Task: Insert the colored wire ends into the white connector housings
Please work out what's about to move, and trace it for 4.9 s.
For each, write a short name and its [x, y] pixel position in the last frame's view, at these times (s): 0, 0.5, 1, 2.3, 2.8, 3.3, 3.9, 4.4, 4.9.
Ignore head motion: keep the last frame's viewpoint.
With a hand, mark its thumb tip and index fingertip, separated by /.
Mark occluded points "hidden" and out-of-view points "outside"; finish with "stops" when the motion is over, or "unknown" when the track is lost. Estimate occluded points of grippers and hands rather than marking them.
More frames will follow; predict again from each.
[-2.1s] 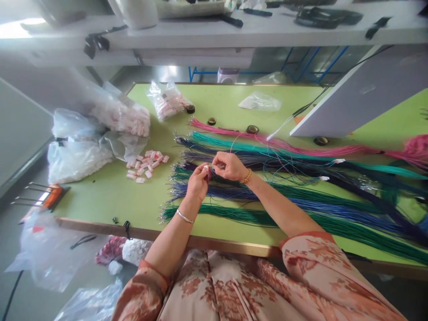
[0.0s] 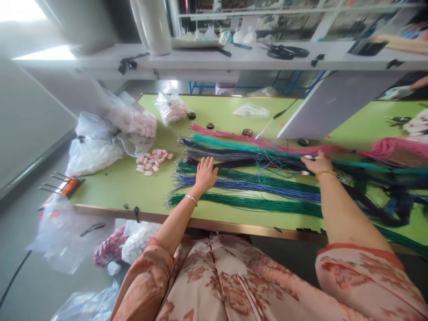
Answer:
white connector housing: hidden hidden hidden [171, 191] [182, 191] [185, 192] [185, 198] stops
dark green wire: hidden [207, 195] [194, 195] [181, 187] [189, 194] [191, 194] [190, 198] [189, 199] hidden
left hand: [215, 169]/[212, 158] [149, 178]/[151, 167] unknown
right hand: [305, 159]/[310, 156] [209, 193]/[207, 194] [196, 196]/[197, 199] [181, 189]/[183, 189] [190, 198]/[192, 199] [191, 196]/[195, 199] [190, 200]/[192, 204] [190, 202]/[191, 206] [198, 179]/[198, 182]

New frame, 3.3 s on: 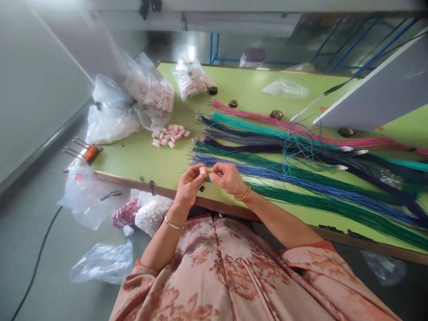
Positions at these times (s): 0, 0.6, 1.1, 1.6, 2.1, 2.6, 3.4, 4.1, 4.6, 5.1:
blue wire: hidden hidden hidden [213, 160] [217, 154] [202, 158] [213, 173] [212, 174] [211, 172] [213, 169]
right hand: [210, 176]/[213, 179] [207, 180]/[208, 184] [207, 182]/[207, 186] [215, 160]/[214, 163] [219, 158]/[219, 159] [203, 161]/[204, 163] [213, 175]/[217, 178] [214, 176]/[217, 179] [213, 175]/[215, 178] [216, 168]/[215, 171]

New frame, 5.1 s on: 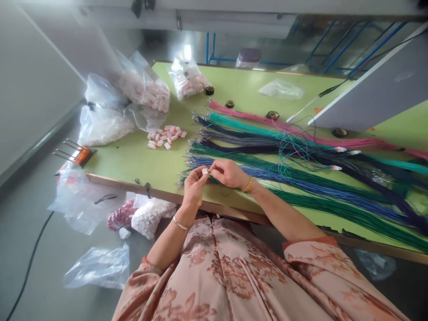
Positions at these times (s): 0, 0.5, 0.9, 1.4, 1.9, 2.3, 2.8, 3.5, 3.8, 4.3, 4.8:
dark green wire: hidden [201, 147] [228, 118] [209, 151] [213, 168] [214, 170] [213, 171] [214, 170] [214, 170] hidden hidden
left hand: [209, 172]/[205, 169] [207, 173]/[203, 168] [206, 173]/[203, 168] [206, 171]/[203, 166] [209, 171]/[206, 165] [209, 171]/[207, 166] [210, 173]/[206, 167] [214, 170]/[209, 166] [215, 170]/[210, 166] [214, 165]/[210, 162] [213, 167]/[210, 162]
right hand: [213, 170]/[212, 172] [202, 149]/[202, 149] [225, 117]/[229, 119] [209, 153]/[211, 155] [214, 170]/[214, 171] [216, 171]/[217, 173] [215, 173]/[216, 175] [214, 173]/[215, 175] [214, 174]/[215, 177] [221, 146]/[221, 147] [224, 142]/[221, 142]

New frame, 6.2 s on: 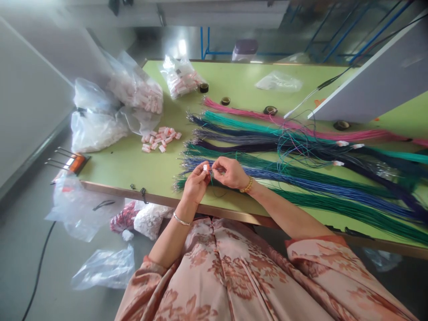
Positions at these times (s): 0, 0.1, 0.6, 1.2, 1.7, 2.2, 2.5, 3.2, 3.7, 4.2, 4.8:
white connector housing: [205, 167] [205, 167] [206, 168] [210, 170] [209, 165] [210, 165] [209, 165] [207, 162] [208, 160] [210, 160] [212, 161]
gray-blue wire: hidden hidden hidden hidden [217, 134] [216, 132] [218, 128] [209, 143] [217, 157] [217, 160] [216, 161]
left hand: [207, 170]/[207, 164] [207, 170]/[206, 163] [210, 170]/[207, 164] [215, 171]/[210, 166] [214, 166]/[210, 162] [214, 166]/[211, 162] [213, 167]/[211, 163] [212, 164]/[208, 159] [212, 162]/[209, 156] [212, 163]/[210, 155] [216, 163]/[213, 157]
right hand: [214, 171]/[214, 172] [214, 172]/[215, 172] [214, 172]/[215, 173] [215, 173]/[217, 176] [218, 137]/[217, 138] [215, 137]/[216, 137] [219, 132]/[217, 133] [210, 147]/[210, 148] [218, 161]/[219, 161] [218, 164]/[220, 165] [217, 164]/[219, 165]

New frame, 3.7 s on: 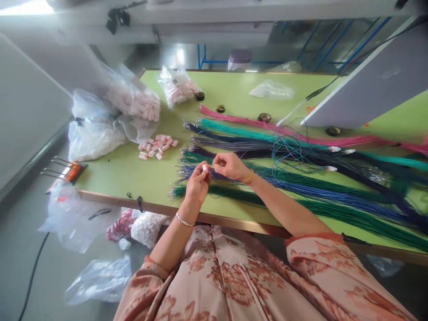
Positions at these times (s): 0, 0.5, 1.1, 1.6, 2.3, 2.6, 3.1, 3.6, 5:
white connector housing: [205, 168] [206, 167] [208, 168] [209, 168] [206, 158] stops
teal wire: hidden hidden hidden hidden [214, 132] [216, 128] [222, 122] [192, 132] [211, 161]
left hand: [208, 170]/[205, 163] [208, 171]/[206, 163] [212, 171]/[209, 165] [213, 168]/[210, 164] [210, 160]/[207, 154] [209, 161]/[207, 155] [208, 162]/[207, 156] [207, 162]/[203, 154] [209, 159]/[205, 157]
right hand: [214, 168]/[215, 169] [214, 171]/[216, 172] [214, 172]/[215, 172] [213, 171]/[216, 174] [216, 136]/[215, 136] [217, 133]/[216, 134] [222, 126]/[227, 129] [195, 135]/[195, 136] [213, 162]/[215, 164]

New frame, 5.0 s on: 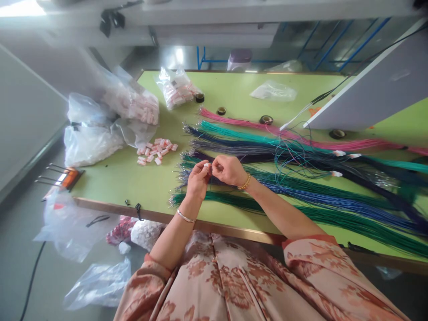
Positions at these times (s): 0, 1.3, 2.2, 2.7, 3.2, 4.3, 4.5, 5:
white connector housing: [207, 166] [208, 168] [208, 167] [211, 161] [216, 152] [216, 157] [216, 151] [216, 151]
pink wire: hidden hidden [218, 112] [230, 128] [224, 150] [219, 156] [220, 151] [219, 150]
left hand: [210, 165]/[206, 163] [211, 166]/[207, 165] [211, 166]/[209, 165] [215, 159]/[211, 158] [221, 152]/[216, 149] [220, 154]/[217, 153] [220, 151]/[217, 150] [219, 150]/[216, 148]
right hand: [214, 168]/[216, 169] [214, 170]/[214, 173] [217, 108]/[220, 111] [229, 129]/[232, 132] [224, 153]/[226, 155] [220, 157]/[220, 159] [221, 153]/[221, 156] [221, 151]/[221, 154]

